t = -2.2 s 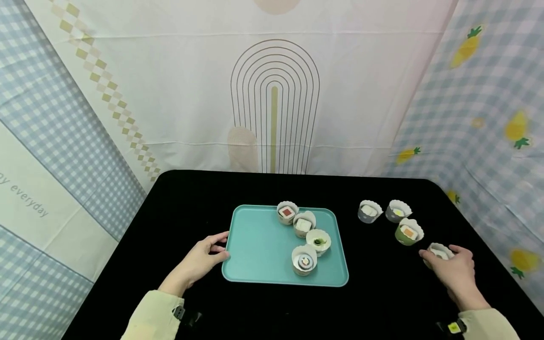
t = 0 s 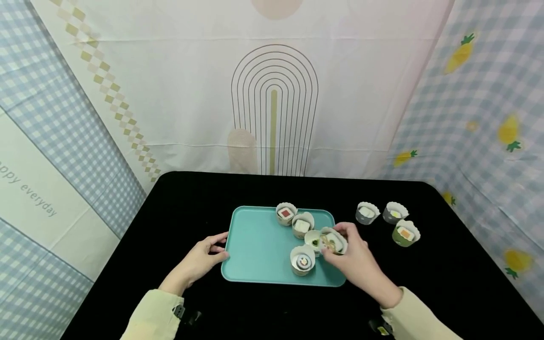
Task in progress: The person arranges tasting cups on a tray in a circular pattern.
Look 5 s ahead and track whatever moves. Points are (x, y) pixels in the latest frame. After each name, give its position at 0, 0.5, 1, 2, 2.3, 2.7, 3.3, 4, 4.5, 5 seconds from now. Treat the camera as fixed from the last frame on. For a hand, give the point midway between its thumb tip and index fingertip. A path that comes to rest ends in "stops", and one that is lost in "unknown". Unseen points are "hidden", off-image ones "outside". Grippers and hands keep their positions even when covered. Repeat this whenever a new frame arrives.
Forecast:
green paper cup with green-dot white cube: (333, 243) (297, 242) (279, 248) (277, 257) (277, 257) (276, 259) (278, 263) stops
right hand: (330, 237) (294, 237) (276, 244) (282, 250) (280, 254) (276, 258) (279, 263) (315, 233) (361, 225) (396, 221)

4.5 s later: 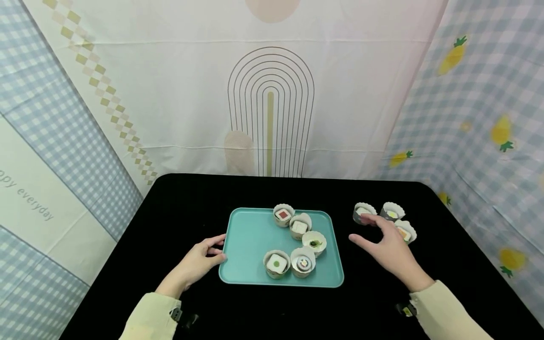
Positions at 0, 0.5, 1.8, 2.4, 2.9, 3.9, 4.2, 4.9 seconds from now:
green paper cup with orange-square white cube: (405, 231) (403, 232) hidden (402, 233) (394, 231) (377, 228) (365, 228) (339, 225)
right hand: (358, 225) (392, 222) unknown

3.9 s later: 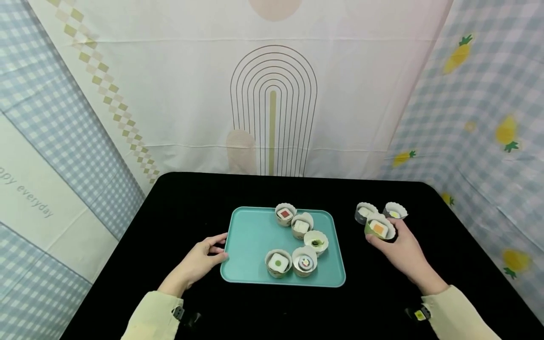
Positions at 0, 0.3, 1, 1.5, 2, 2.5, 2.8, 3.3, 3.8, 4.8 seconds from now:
green paper cup with orange-square white cube: (379, 229) (367, 228) (341, 225) (301, 228) (273, 234) (264, 235) (261, 239) (258, 243) (258, 247) (258, 248)
right hand: (377, 226) (366, 225) (337, 224) (298, 228) (272, 232) (264, 236) (261, 241) (260, 244) (257, 242) (302, 213)

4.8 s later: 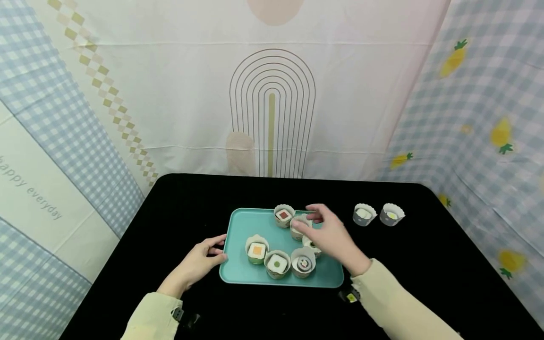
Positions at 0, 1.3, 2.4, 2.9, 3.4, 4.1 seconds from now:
gray paper cup with pale white cube: (364, 214) (364, 215) (359, 216) (358, 217) (338, 206) (267, 221)
right hand: (301, 214) (368, 215) (359, 216) (360, 216) (336, 206) (267, 224)

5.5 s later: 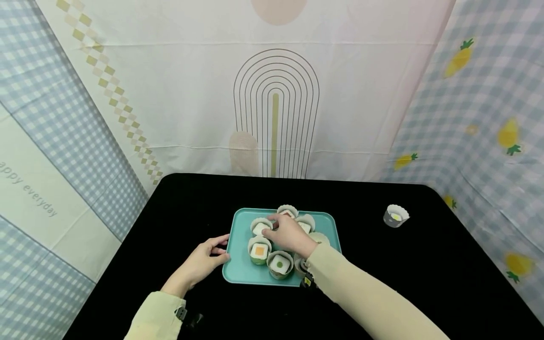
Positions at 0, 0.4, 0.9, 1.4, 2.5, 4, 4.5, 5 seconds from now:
right hand: (266, 225) (265, 227) (265, 228) (284, 216) (396, 208) unknown

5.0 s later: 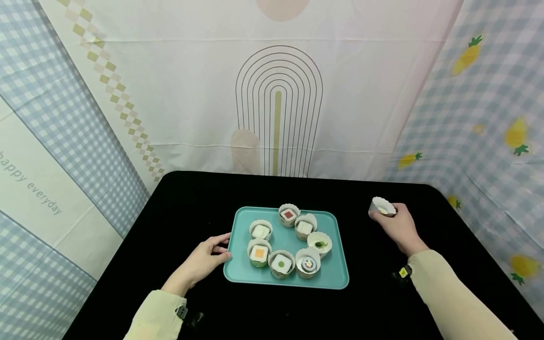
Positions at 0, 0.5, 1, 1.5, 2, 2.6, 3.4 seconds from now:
gray paper cup with yellow-topped white cube: hidden (331, 203) (285, 207) (270, 204) (268, 206) (265, 214) (267, 218)

